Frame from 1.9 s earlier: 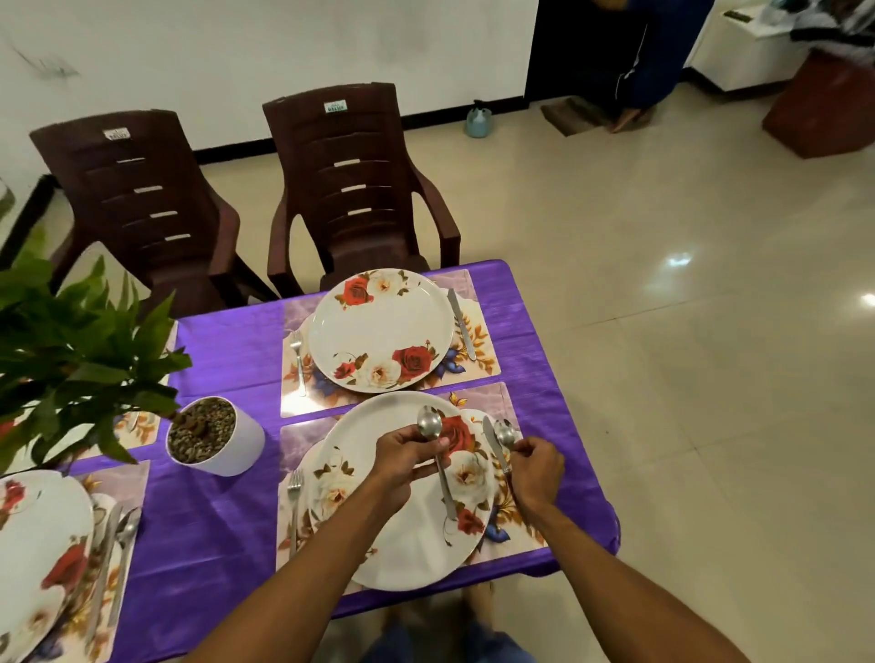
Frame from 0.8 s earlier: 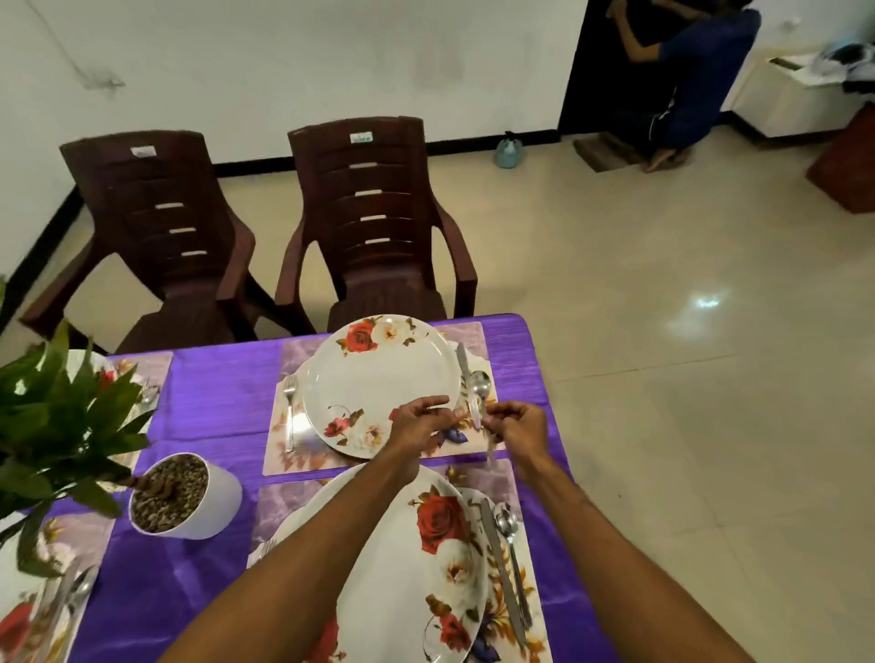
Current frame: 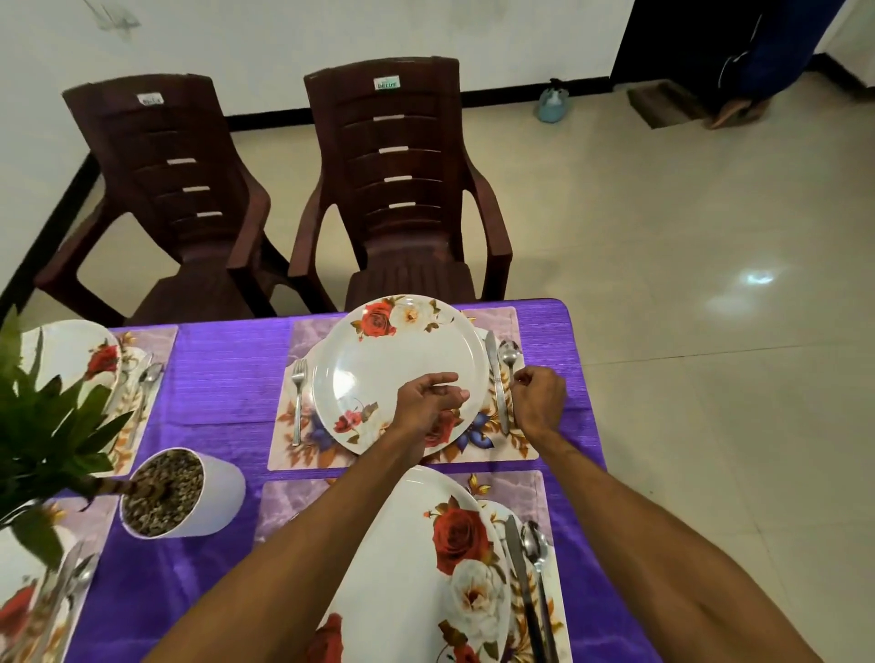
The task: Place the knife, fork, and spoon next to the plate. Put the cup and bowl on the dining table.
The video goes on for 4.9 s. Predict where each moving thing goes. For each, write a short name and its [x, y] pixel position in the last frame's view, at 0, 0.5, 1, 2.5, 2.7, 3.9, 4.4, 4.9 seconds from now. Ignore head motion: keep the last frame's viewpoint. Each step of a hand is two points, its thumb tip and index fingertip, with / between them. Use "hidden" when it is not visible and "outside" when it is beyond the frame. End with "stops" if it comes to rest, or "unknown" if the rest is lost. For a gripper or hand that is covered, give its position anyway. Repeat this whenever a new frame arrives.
left hand: [465, 392]/[459, 378] [430, 419]/[429, 403] [201, 583]/[196, 566] outside outside outside outside outside
right hand: [517, 381]/[514, 382] [475, 407]/[476, 394] [242, 561]/[240, 553] outside outside outside outside outside

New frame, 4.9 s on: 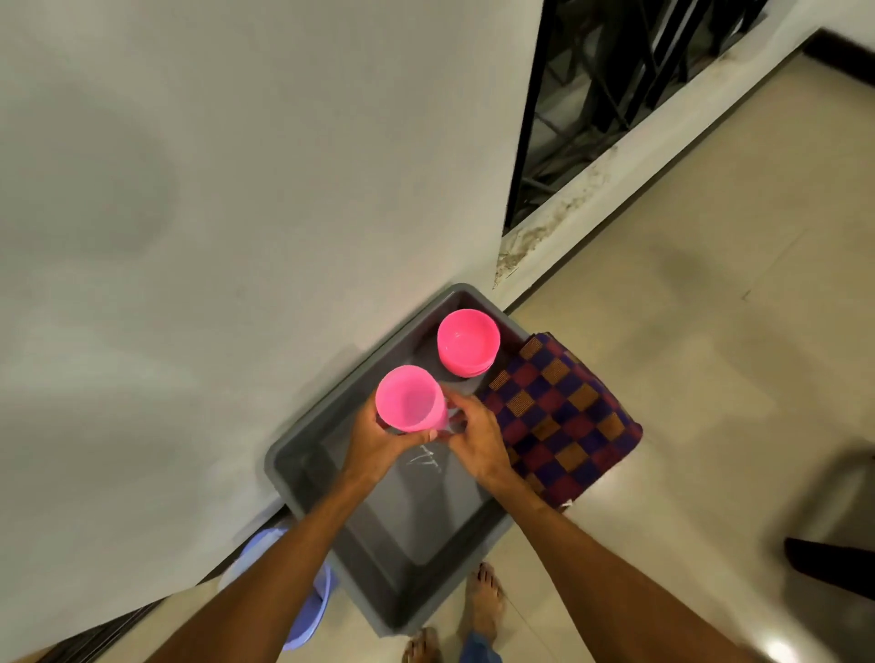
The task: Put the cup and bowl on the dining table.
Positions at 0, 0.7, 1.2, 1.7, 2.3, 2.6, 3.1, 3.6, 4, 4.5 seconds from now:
pink plastic cup: [410, 398] outside hidden hidden hidden hidden hidden hidden hidden hidden
left hand: [438, 436]/[403, 387] outside unknown
right hand: [426, 436]/[436, 392] outside unknown

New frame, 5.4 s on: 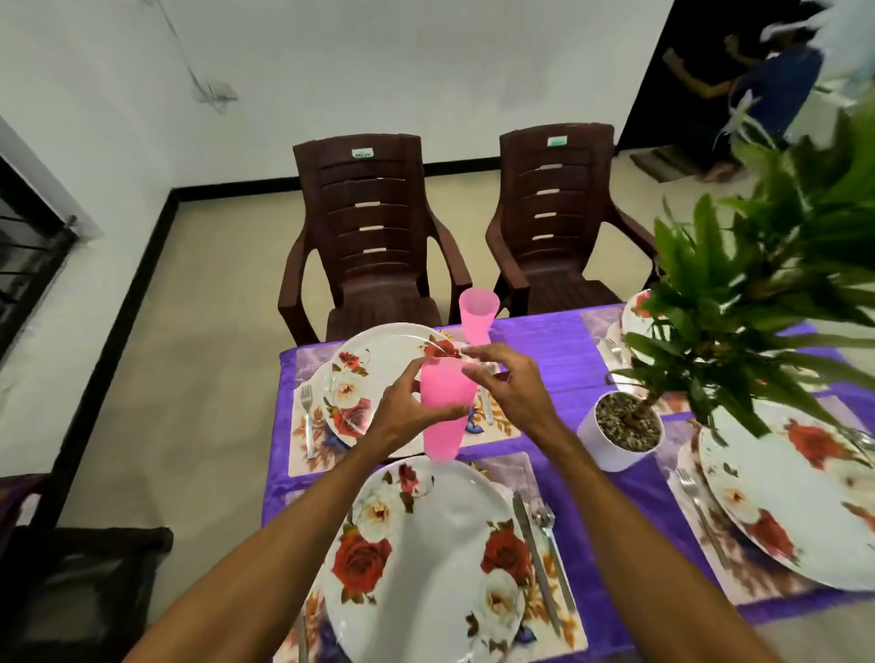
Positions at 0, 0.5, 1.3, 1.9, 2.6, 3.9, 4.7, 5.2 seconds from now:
pink plastic cup: [447, 383] [497, 436] [529, 421] [520, 450] [523, 458] stops
pink plastic cup: hidden hidden [459, 477] [457, 474] [649, 525] outside [853, 386] [861, 393]
pink plastic cup: [443, 424] [492, 487] [465, 515] [461, 514] [646, 576] [853, 444] [865, 409] [849, 328]
left hand: [467, 406]/[438, 358] [521, 474]/[489, 414] [502, 502]/[448, 454] [494, 500]/[444, 450] [700, 576]/[660, 517] outside/[852, 404] outside/[851, 369] outside/[852, 289]
right hand: [465, 367]/[464, 351] [494, 455]/[504, 425] [541, 431]/[564, 397] [508, 480]/[533, 429] [665, 533]/[665, 482] outside outside outside/[866, 288]

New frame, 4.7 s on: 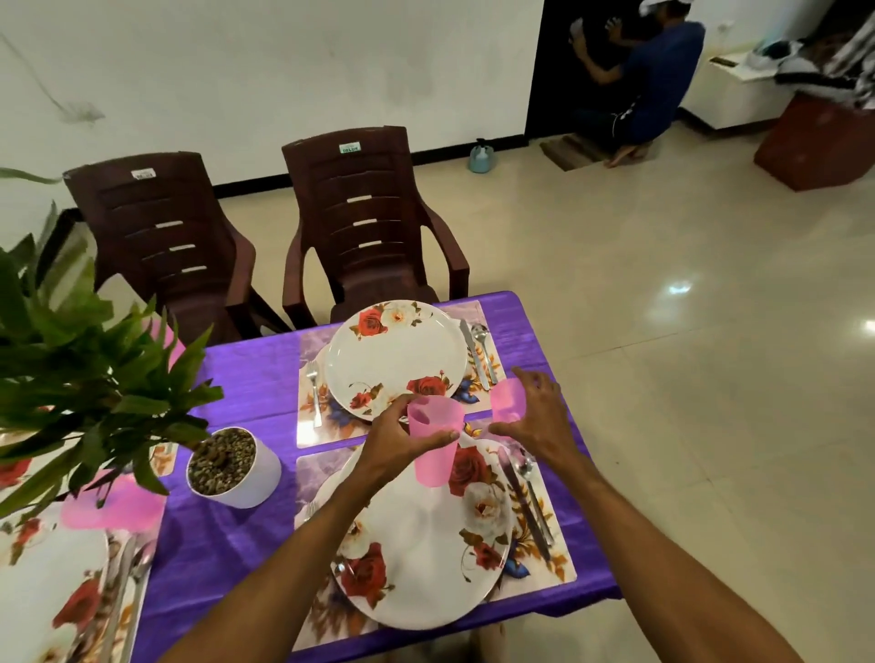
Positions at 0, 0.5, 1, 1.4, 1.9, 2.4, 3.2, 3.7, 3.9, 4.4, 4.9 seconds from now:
pink plastic cup: [435, 440] [445, 353] [474, 286] [471, 295] stops
left hand: [456, 431]/[428, 398] [454, 346]/[427, 313] [439, 317]/[424, 303] [427, 329]/[415, 315] [429, 338]/[418, 320] [418, 367]/[405, 344] [44, 613]/[32, 591] outside outside outside outside
right hand: [485, 427]/[515, 370] [431, 369]/[451, 310] [458, 295]/[484, 258] [458, 304]/[481, 269] [460, 314]/[491, 264] [441, 350]/[451, 324] [101, 603]/[102, 575] outside outside outside outside

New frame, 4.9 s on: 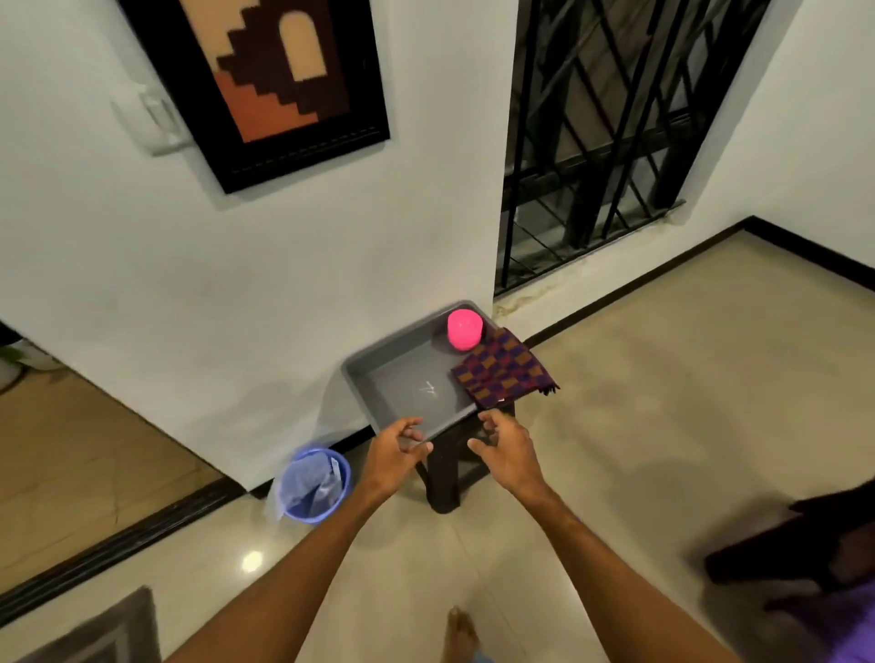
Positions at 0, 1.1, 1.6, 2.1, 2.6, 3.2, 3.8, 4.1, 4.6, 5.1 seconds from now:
pink plastic bowl: [465, 328] [464, 327] [480, 317] [634, 452] outside outside outside outside stops
left hand: [429, 450]/[423, 425] [457, 319]/[454, 324] [473, 310]/[468, 309] [626, 439]/[620, 430] outside outside outside outside outside outside
right hand: [468, 445]/[477, 418] [470, 319]/[478, 322] [494, 316]/[501, 311] [670, 475]/[679, 461] outside outside outside outside outside outside

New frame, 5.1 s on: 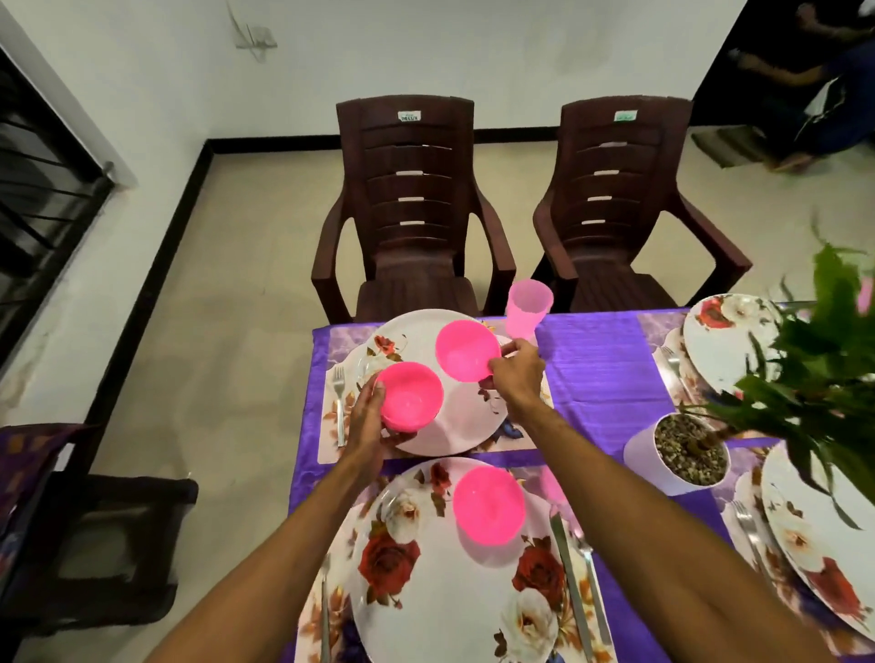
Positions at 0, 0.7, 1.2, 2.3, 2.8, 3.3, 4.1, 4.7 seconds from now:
pink plastic bowl: [407, 394] [416, 376] [531, 456] outside outside stops
pink plastic bowl: hidden hidden hidden [865, 548] [843, 491] outside [801, 325] [797, 326]
left hand: [388, 377]/[385, 371] [393, 362]/[390, 353] [514, 442]/[515, 426] [852, 512]/[843, 498] [831, 473]/[815, 455] outside/[868, 412] [792, 343]/[784, 343] [814, 356]/[809, 354]
right hand: [496, 367]/[499, 355] [493, 348]/[507, 346] [564, 450]/[568, 444] outside outside outside [825, 345]/[828, 332] [843, 345]/[849, 342]

